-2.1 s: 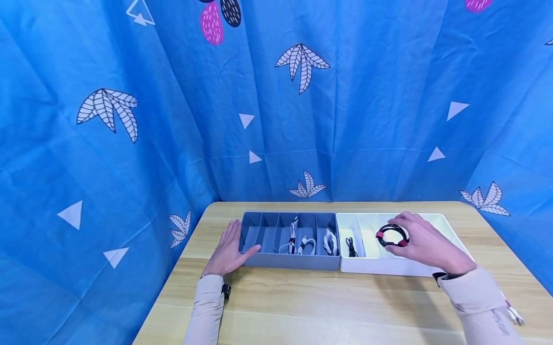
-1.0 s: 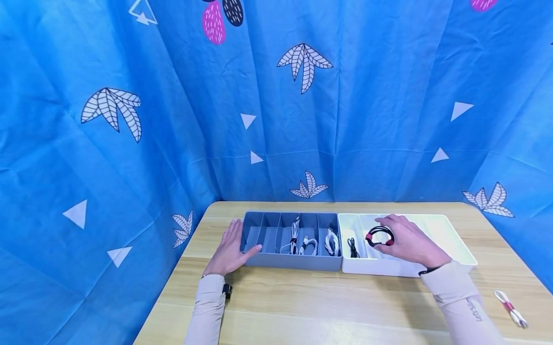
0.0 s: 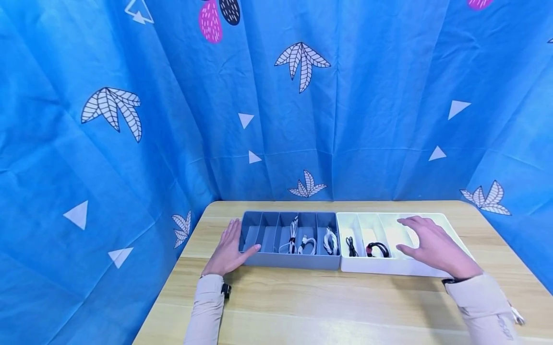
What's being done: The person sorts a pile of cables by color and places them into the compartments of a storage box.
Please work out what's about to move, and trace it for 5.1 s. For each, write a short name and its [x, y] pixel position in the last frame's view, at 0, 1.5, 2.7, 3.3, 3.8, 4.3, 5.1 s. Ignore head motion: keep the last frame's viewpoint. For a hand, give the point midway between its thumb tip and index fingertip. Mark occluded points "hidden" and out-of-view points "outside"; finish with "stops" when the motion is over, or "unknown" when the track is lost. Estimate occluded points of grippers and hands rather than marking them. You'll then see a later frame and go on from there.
white bundled cable with red tie: [515, 313] [515, 313] [506, 306] [499, 305] [500, 304] [501, 305] [499, 300]
right hand: [396, 236] [485, 259] [494, 299] [494, 306] [491, 304] [489, 308] [485, 299]

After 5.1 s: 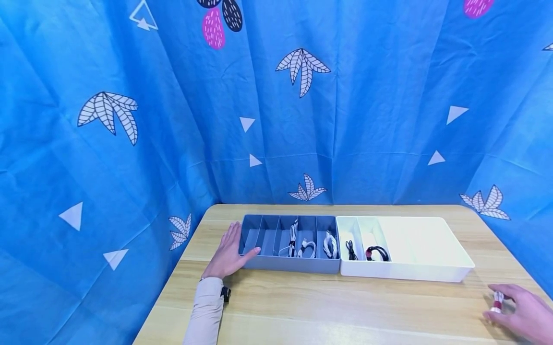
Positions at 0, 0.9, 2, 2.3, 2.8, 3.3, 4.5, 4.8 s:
white bundled cable with red tie: [498, 304] [480, 304] [481, 306] [482, 301] [478, 293] [466, 285] [423, 261] [411, 257]
right hand: [485, 303] [469, 303] [475, 309] [476, 303] [473, 295] [461, 285] [416, 264] [405, 260]

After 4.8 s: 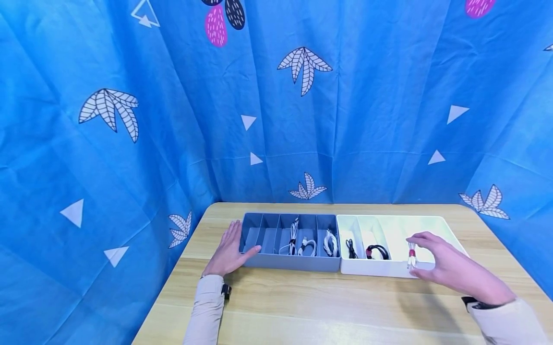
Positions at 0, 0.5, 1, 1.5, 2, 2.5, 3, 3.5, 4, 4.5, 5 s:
white bundled cable with red tie: [411, 255] [399, 250] [386, 245] [372, 242] [356, 238] [342, 236] [328, 235] [311, 233] [302, 234] [293, 234] [284, 233]
right hand: [405, 258] [393, 252] [381, 247] [367, 243] [351, 241] [336, 238] [320, 237] [305, 235] [296, 235] [286, 235] [277, 234]

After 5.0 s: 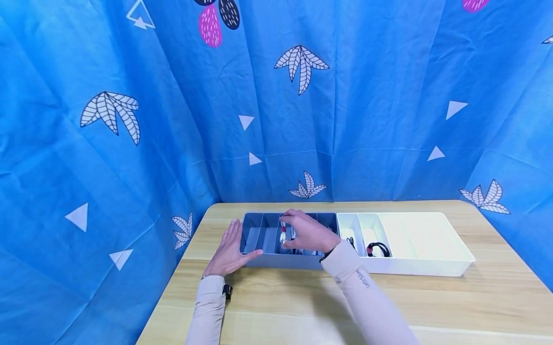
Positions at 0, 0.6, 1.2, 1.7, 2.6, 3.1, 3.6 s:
white bundled cable with red tie: [283, 232] [274, 233] [268, 236] [266, 240] [266, 239] hidden hidden
right hand: [276, 234] [268, 234] [261, 238] stops

